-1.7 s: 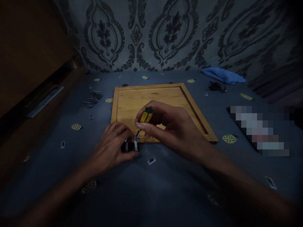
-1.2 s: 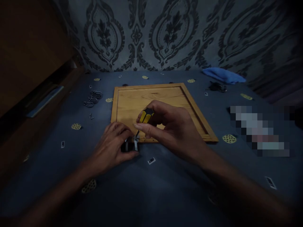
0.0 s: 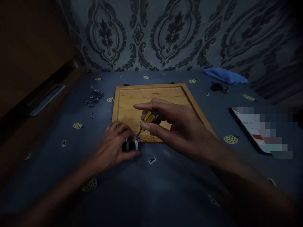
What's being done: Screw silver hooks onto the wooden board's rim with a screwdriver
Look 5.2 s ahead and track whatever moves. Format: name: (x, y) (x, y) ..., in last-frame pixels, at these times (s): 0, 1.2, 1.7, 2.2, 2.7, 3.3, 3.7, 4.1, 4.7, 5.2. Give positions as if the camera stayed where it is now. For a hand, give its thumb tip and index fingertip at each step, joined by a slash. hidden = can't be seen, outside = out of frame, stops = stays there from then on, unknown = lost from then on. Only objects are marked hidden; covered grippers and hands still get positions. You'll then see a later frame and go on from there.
yellow and black screwdriver: (147, 121) (149, 119) (148, 123) (146, 122) (148, 123) (144, 124) (141, 125) (143, 127) (145, 129) (146, 131)
left hand: (139, 151)/(136, 138) (138, 151)/(137, 137) (141, 151)/(135, 139) (140, 150)/(136, 139) (140, 151)/(135, 139) (139, 151)/(133, 141) (140, 153)/(133, 140) (134, 156)/(131, 134) (131, 154)/(129, 138) (133, 153)/(129, 138)
right hand: (140, 122)/(130, 110) (138, 120)/(133, 112) (137, 128)/(142, 131) (138, 130)/(137, 122) (141, 130)/(133, 121) (134, 125)/(139, 126) (129, 126)/(139, 126) (130, 127)/(141, 128) (133, 128)/(142, 129) (133, 130)/(144, 133)

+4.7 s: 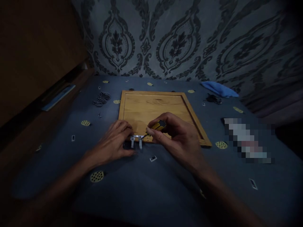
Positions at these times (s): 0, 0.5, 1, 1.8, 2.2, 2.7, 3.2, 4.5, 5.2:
yellow and black screwdriver: (154, 128) (156, 130) (156, 129) (151, 121) (153, 121) (153, 123) (154, 123) (153, 125) (152, 121)
left hand: (136, 152)/(134, 137) (138, 151)/(134, 138) (146, 154)/(140, 138) (145, 148)/(140, 140) (143, 148)/(141, 138) (144, 147)/(143, 134) (143, 147)/(143, 135) (144, 148)/(143, 135) (145, 148)/(144, 132)
right hand: (145, 127)/(151, 129) (146, 128)/(153, 131) (146, 130)/(152, 131) (141, 120)/(151, 124) (143, 122)/(156, 127) (148, 125)/(154, 131) (149, 128)/(148, 125) (146, 129)/(163, 135) (142, 123)/(162, 130)

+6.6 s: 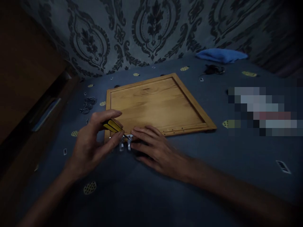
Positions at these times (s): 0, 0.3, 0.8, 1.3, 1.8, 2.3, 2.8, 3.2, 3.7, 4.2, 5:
yellow and black screwdriver: (114, 127) (117, 126) (118, 123) (121, 125) (115, 127) (119, 129) (122, 128) (121, 127) (120, 128) (112, 128) (117, 125)
left hand: (120, 133)/(119, 113) (123, 131)/(125, 114) (125, 128)/(125, 108) (128, 130)/(132, 110) (113, 119)/(117, 113) (120, 124)/(124, 122) (123, 129)/(131, 119) (121, 131)/(127, 117) (125, 134)/(126, 122) (113, 129)/(114, 116) (120, 128)/(119, 117)

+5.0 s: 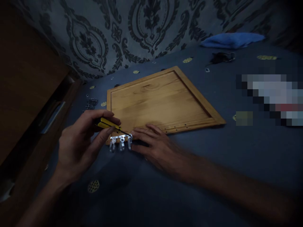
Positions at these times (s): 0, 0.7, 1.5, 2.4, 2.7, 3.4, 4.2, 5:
yellow and black screwdriver: (112, 125) (121, 126) (120, 125) (123, 130) (120, 128) (121, 129) (125, 131) (103, 138)
left hand: (115, 128)/(113, 116) (126, 84)/(121, 116) (125, 84)/(126, 96) (128, 88)/(132, 104) (123, 86)/(124, 102) (121, 81)/(122, 98) (135, 87)/(133, 106) (94, 87)/(108, 113)

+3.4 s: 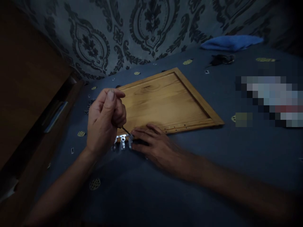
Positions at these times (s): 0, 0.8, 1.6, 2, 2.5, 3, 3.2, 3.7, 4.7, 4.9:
yellow and black screwdriver: (123, 127) (126, 129) (107, 135) (109, 134) (109, 135) (111, 136) (110, 136) (106, 136) (105, 135) (105, 132)
left hand: (123, 83)/(124, 99) (136, 88)/(134, 106) (99, 89)/(111, 112) (107, 95)/(118, 113) (110, 102)/(119, 117) (111, 107)/(118, 120) (111, 107)/(118, 120) (108, 109)/(115, 121) (110, 111)/(116, 119) (107, 108)/(111, 118)
right hand: (141, 150)/(129, 147) (142, 150)/(129, 147) (144, 149)/(129, 148) (142, 148)/(128, 147) (141, 147)/(129, 147) (142, 148)/(129, 147) (142, 148)/(129, 147) (129, 151)/(123, 144) (121, 151)/(117, 137) (121, 151)/(118, 134)

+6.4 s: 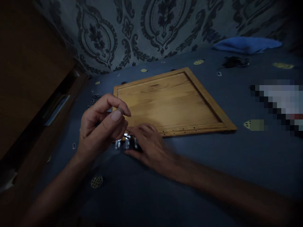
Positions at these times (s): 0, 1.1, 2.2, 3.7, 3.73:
left hand: (125, 107)/(133, 116) (130, 101)/(137, 117) (127, 102)/(131, 112) (130, 95)/(137, 114) (127, 94)/(135, 113)

